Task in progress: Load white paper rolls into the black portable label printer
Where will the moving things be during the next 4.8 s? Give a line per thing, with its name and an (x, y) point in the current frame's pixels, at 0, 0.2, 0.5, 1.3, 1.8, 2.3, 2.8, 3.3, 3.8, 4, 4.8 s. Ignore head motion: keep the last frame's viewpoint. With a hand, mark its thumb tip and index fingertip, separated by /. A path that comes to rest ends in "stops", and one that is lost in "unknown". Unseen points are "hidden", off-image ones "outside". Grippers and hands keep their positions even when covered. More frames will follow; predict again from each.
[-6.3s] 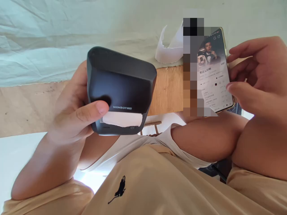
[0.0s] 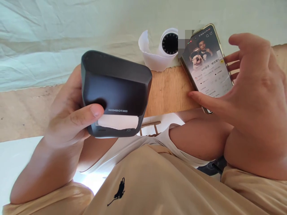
smartphone in yellowish case: (207, 67) (206, 67) (206, 67) (205, 68) (221, 53) (224, 42) (216, 50) stops
right hand: (185, 96)/(221, 41) (185, 96)/(223, 42) (184, 96)/(221, 43) (186, 97)/(219, 45) (206, 82)/(225, 20) (220, 64)/(225, 12) (194, 68)/(197, 8) (184, 74)/(185, 26) (179, 79)/(190, 28) (180, 76)/(189, 30) (177, 81)/(189, 30)

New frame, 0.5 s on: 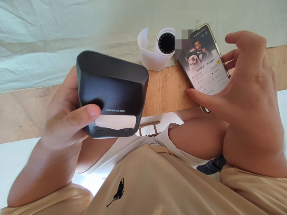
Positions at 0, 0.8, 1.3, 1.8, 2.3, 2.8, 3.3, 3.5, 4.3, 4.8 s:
smartphone in yellowish case: (203, 67) (203, 67) (218, 53) (220, 42) (213, 50) stops
right hand: (182, 96)/(217, 43) (184, 97)/(216, 45) (203, 81)/(221, 20) (217, 64)/(221, 13) (191, 68)/(193, 9) (182, 74)/(182, 26) (176, 79)/(187, 28) (178, 76)/(186, 30) (175, 81)/(186, 31) (176, 79)/(186, 27)

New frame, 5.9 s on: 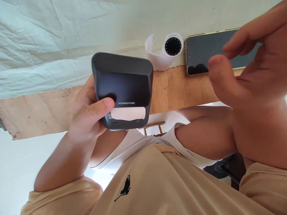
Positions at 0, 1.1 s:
right hand: (212, 61)/(215, 53) (162, 109)/(182, 106)

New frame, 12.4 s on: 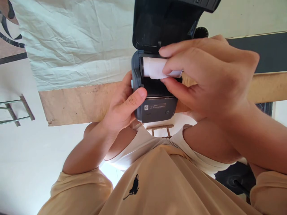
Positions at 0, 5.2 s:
left hand: (156, 85)/(155, 77) (118, 68)/(150, 63)
right hand: (160, 65)/(166, 76) (192, 64)/(187, 29)

